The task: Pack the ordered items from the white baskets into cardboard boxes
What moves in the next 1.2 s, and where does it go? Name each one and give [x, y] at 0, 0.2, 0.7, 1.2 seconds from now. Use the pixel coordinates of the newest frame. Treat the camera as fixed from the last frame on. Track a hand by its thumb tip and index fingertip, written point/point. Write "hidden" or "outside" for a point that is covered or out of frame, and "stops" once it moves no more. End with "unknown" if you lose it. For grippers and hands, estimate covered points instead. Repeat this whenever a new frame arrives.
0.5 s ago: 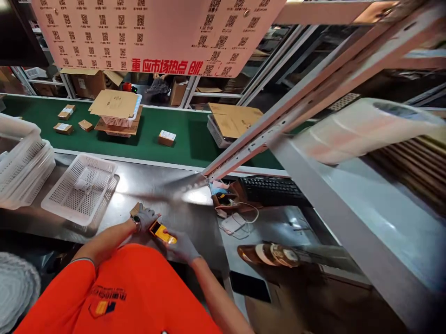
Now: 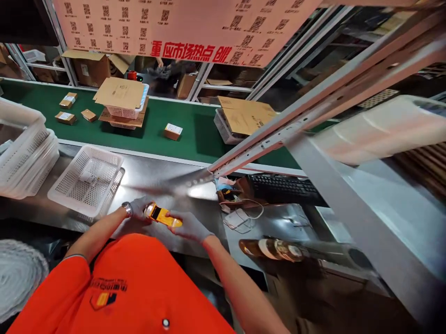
yellow tape dispenser: [164, 217] [167, 217] [150, 215] [156, 215]
left hand: [150, 220]/[153, 207] [136, 213]/[139, 201] [137, 221]/[142, 202] [138, 219]/[143, 200]
right hand: [172, 228]/[168, 218] [169, 226]/[165, 216] [156, 222]/[151, 215] [163, 222]/[159, 218]

